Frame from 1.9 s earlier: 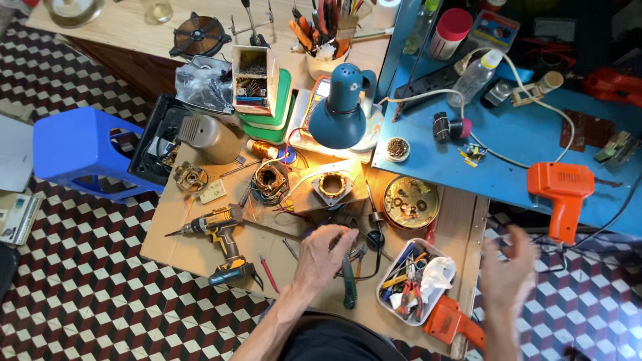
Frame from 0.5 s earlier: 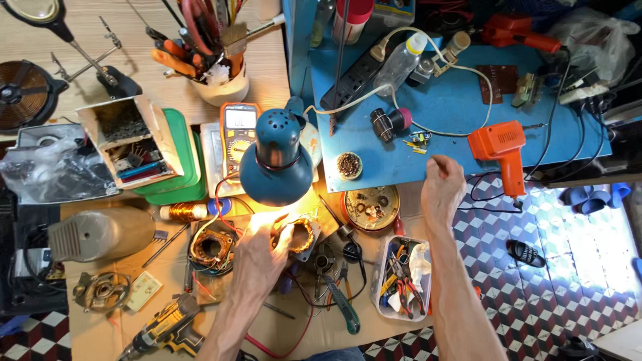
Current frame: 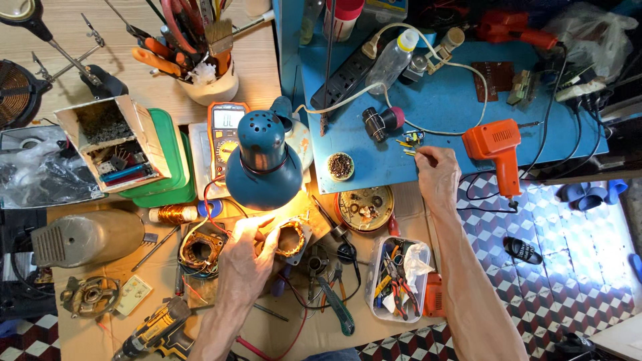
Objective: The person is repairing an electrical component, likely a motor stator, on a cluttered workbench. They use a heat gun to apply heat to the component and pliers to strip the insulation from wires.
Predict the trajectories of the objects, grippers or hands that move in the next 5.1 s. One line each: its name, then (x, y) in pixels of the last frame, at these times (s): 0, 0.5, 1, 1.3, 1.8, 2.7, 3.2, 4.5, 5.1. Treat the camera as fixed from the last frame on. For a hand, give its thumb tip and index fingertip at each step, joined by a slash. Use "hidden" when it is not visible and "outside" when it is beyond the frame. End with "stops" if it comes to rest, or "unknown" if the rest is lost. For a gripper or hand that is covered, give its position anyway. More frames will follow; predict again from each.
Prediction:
short yellow insulation sleeve: (410, 152) (412, 153) (415, 152) (410, 153) (336, 265) (332, 283) (329, 280) (332, 274) (342, 290)
left hand: (275, 235)/(267, 219) (269, 237)/(264, 215) (260, 239)/(257, 213) (239, 244)/(230, 221) (327, 275)/(334, 264) (328, 293)/(332, 284) (328, 292)/(330, 281) (321, 281)/(327, 273) (333, 298)/(337, 293)
right hand: (418, 155)/(421, 151) (423, 157)/(424, 155) (418, 157)/(421, 152) (411, 155)/(417, 153) (347, 273)/(346, 261) (344, 291)/(341, 279) (339, 287)/(335, 273) (342, 274)/(336, 265) (353, 290)/(346, 284)

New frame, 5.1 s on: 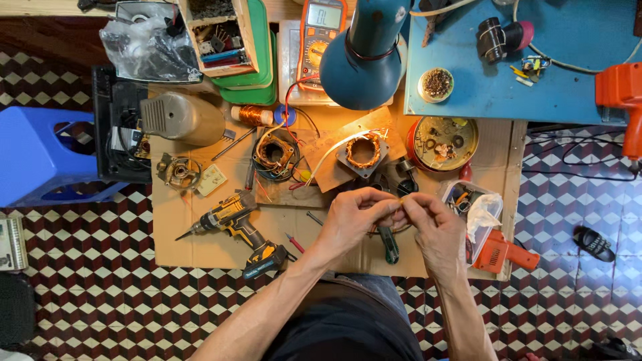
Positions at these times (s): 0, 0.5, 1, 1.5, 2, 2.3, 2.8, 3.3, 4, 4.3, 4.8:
red-handled needle-nose pliers: (465, 223) (465, 223) (465, 223) (460, 225) (452, 229) (436, 170) (429, 170) (429, 175) (434, 180) stops
short yellow insulation sleeve: (401, 201) (413, 259) (412, 238) (423, 205) (370, 148) (382, 136) (408, 141) (413, 146) (417, 150) stops
left hand: (392, 204)/(396, 203) (405, 261)/(407, 260) (402, 240)/(401, 236) (410, 213)/(407, 207) (369, 153)/(365, 153) (372, 142)/(370, 144) (400, 149)/(400, 154) (405, 151)/(407, 157) (410, 157)/(410, 161) stops
right hand: (412, 205)/(405, 199) (420, 259)/(413, 256) (427, 236)/(426, 231) (455, 235)/(462, 237) (456, 237)/(437, 221) (426, 186)/(417, 189) (422, 187)/(424, 162) (424, 191)/(425, 167) (428, 195)/(432, 170) (429, 197)/(432, 173) (428, 198)/(423, 184)

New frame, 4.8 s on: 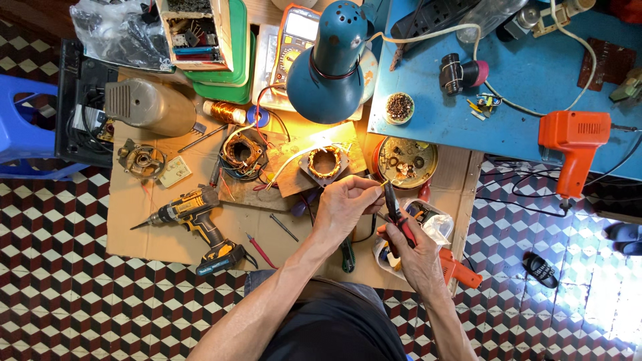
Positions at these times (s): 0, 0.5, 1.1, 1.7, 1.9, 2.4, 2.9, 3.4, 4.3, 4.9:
red-handled needle-nose pliers: (395, 213) (398, 213) (401, 215) (485, 205) (502, 206) (494, 214) (500, 215) (492, 200) (423, 206) (417, 207)
short yellow insulation sleeve: (384, 183) (385, 183) (389, 184) (467, 124) (476, 112) (473, 111) (470, 110) stops
short yellow insulation sleeve: hidden hidden hidden hidden hidden hidden (481, 112) (448, 152) (401, 169) (392, 176)
left hand: (376, 189)/(378, 189) (380, 188)/(380, 187) (381, 189)/(383, 189) (467, 127)/(459, 125) (481, 114)/(479, 106) (486, 103)/(482, 99) (478, 112)/(466, 112) (443, 152)/(440, 148) (390, 170)/(398, 172) (380, 180)/(388, 177)
right hand: (389, 226)/(388, 211) (392, 227)/(398, 204) (393, 230)/(401, 208) (470, 214)/(462, 206) (485, 215)/(473, 218) (478, 223)/(465, 229) (483, 222)/(468, 227) (479, 212)/(461, 211) (418, 220)/(420, 203) (411, 217)/(416, 199)

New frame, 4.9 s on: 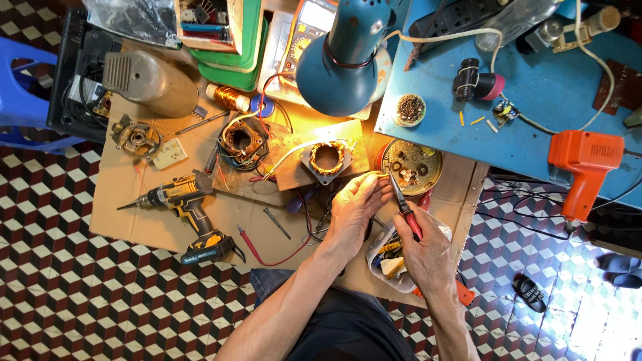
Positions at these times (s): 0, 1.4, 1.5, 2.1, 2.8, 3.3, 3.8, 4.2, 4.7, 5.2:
red-handled needle-nose pliers: (404, 209) (398, 213) (400, 213) (402, 216) (399, 221) (395, 228) (395, 225) (398, 223) (401, 224) (454, 221)
short yellow insulation sleeve: (383, 176) (380, 183) (383, 184) (386, 186) (392, 188) (386, 186) (389, 186) (388, 185) (390, 184) (434, 161)
left hand: (371, 179)/(379, 177) (372, 185)/(378, 184) (376, 186)/(381, 185) (381, 189)/(385, 186) (389, 193)/(388, 185) (384, 185)/(382, 182) (386, 193)/(390, 187) (385, 194)/(389, 186) (386, 195)/(391, 185) (425, 165)/(423, 163)
right hand: (398, 219)/(404, 201) (391, 223)/(399, 203) (392, 224)/(401, 207) (398, 230)/(405, 210) (395, 231)/(387, 236) (398, 242)/(387, 240) (402, 236)/(385, 231) (407, 235)/(387, 230) (414, 234)/(388, 232) (456, 230)/(439, 216)

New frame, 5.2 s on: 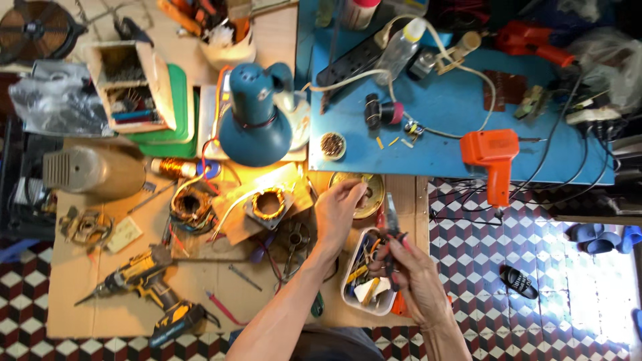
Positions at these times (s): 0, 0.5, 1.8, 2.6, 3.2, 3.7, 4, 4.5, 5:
red-handled needle-nose pliers: (393, 233) (444, 224) (359, 232) (345, 244) (345, 247) (351, 248) (354, 249) (378, 252) (427, 244)
short yellow insulation sleeve: (365, 183) (396, 137) (386, 136) stops
short yellow insulation sleeve: (393, 141) (393, 141) (329, 201) (331, 205) (334, 206) (341, 209) (341, 209) (365, 191) (380, 169)
left hand: (361, 188)/(361, 186) (409, 144)/(403, 136) (317, 205)/(321, 199) (318, 212)/(331, 201) (319, 215)/(334, 204) (327, 213)/(341, 209) (329, 212)/(343, 214) (360, 187)/(361, 191) (420, 142)/(415, 138)
right hand: (395, 241)/(381, 231) (445, 232)/(432, 230) (360, 245)/(352, 238) (350, 258)/(338, 260) (350, 263)/(341, 269) (354, 261)/(345, 269) (359, 262)/(349, 269) (384, 261)/(371, 271) (429, 251)/(411, 245)

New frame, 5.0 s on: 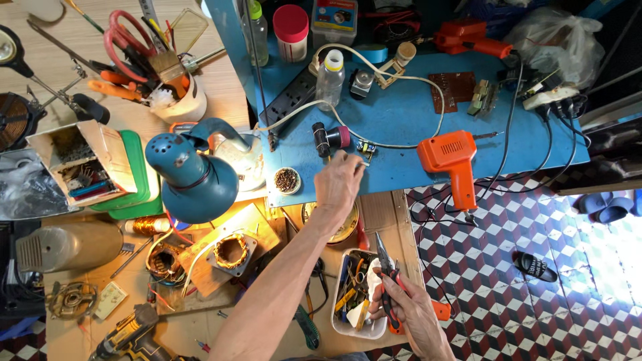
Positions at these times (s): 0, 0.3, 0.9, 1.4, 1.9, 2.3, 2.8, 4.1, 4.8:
red-handled needle-nose pliers: (388, 271) (393, 265) (386, 257) (237, 299) (233, 316) (245, 313) (251, 312) (255, 312) (263, 311)
short yellow insulation sleeve: (322, 206) (326, 193) (333, 167) stops
short yellow insulation sleeve: hidden hidden (365, 202) (200, 263) (224, 276) (257, 276) (263, 276) (264, 277) (269, 277)
left hand: (364, 166)/(358, 164) (379, 161)/(368, 160) (361, 210)/(358, 210) (185, 269)/(193, 261) (210, 282)/(217, 274) (243, 284)/(249, 276) (252, 283)/(257, 276) (253, 285)/(265, 278) (259, 286)/(267, 278)
right hand: (389, 279)/(375, 273) (392, 276)/(380, 273) (388, 263)/(378, 263) (263, 299)/(260, 300) (259, 321)/(261, 311) (267, 321)/(275, 303) (272, 320)/(284, 298) (276, 322)/(290, 298) (280, 321)/(293, 298)

